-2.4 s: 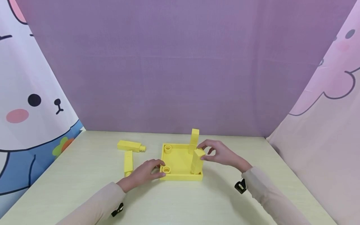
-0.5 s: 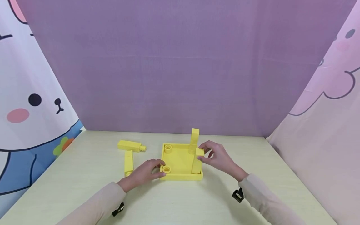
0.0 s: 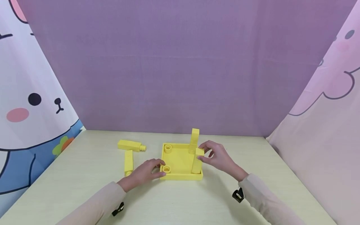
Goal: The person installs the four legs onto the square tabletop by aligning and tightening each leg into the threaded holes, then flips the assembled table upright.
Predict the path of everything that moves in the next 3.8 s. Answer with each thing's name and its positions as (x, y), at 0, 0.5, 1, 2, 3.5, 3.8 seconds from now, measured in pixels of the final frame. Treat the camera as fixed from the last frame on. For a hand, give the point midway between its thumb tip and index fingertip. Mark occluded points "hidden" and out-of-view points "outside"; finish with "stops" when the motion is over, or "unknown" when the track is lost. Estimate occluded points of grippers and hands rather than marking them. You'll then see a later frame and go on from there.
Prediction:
left hand: (164, 170) (164, 171) (157, 162) (133, 152) stops

